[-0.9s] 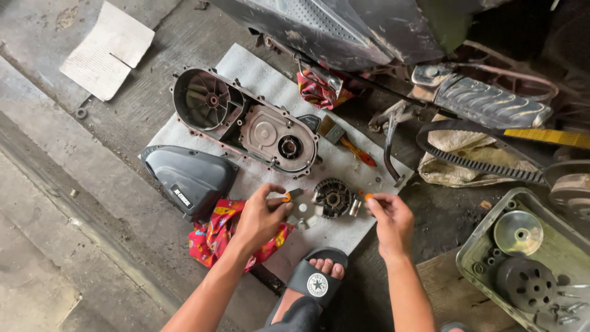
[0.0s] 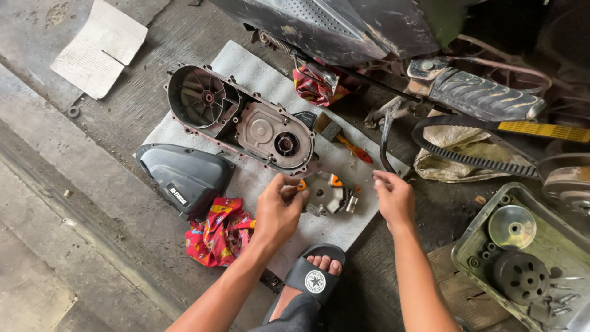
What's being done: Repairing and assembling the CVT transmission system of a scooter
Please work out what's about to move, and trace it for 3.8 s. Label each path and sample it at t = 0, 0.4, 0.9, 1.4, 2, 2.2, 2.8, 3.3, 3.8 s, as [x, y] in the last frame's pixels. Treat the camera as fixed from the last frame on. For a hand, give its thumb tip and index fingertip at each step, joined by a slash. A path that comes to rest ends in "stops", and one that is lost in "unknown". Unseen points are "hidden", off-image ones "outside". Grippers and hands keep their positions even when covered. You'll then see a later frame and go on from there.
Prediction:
metal variator ramp plate: [320, 193] [318, 183] [321, 178] [319, 197] [280, 203] [282, 203] [286, 201] [298, 203] [350, 205]
orange plastic slider guide: [336, 182] [326, 165] [329, 160] [336, 187] [290, 193] [291, 192] [295, 189] [306, 190] [361, 187]
orange plastic slider guide: hidden hidden [337, 197] [320, 216] [286, 217] [287, 217] [292, 215] [303, 217] [358, 224]
left hand: [306, 193]/[301, 182] [304, 187]/[295, 180] [308, 185]/[298, 180] [306, 196]/[301, 186] [271, 206]/[265, 200] [271, 205]/[264, 199] [277, 203]/[270, 198] [285, 204]/[278, 199] [327, 207]/[325, 202]
right hand: [377, 185]/[373, 174] [361, 195]/[365, 186] [329, 205]/[341, 193] [342, 213]/[360, 163] [356, 193]/[352, 185] [353, 194]/[355, 190] [321, 198]/[319, 191] [316, 221]/[323, 195] [356, 233]/[362, 182]

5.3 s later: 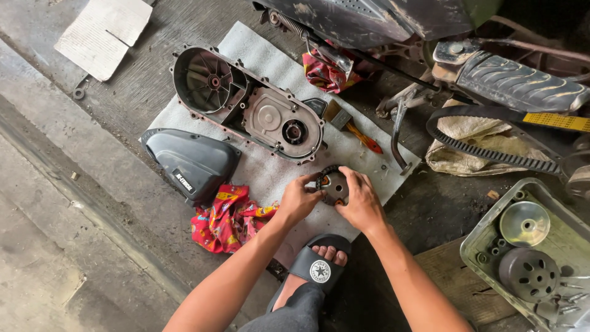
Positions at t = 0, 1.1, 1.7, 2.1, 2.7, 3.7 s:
round finned variator pulley: [335, 184] [336, 187] [335, 186] [338, 188] [349, 176] [339, 179]
left hand: [325, 194]/[320, 175] [333, 194]/[317, 177] [328, 192]/[318, 176] [338, 188]/[329, 180] [334, 181]/[341, 166] [331, 190]/[329, 185]
right hand: [339, 205]/[340, 167] [346, 193]/[358, 182] [339, 192]/[357, 179] [346, 195]/[354, 175] [388, 153]/[354, 174] [348, 207]/[355, 202]

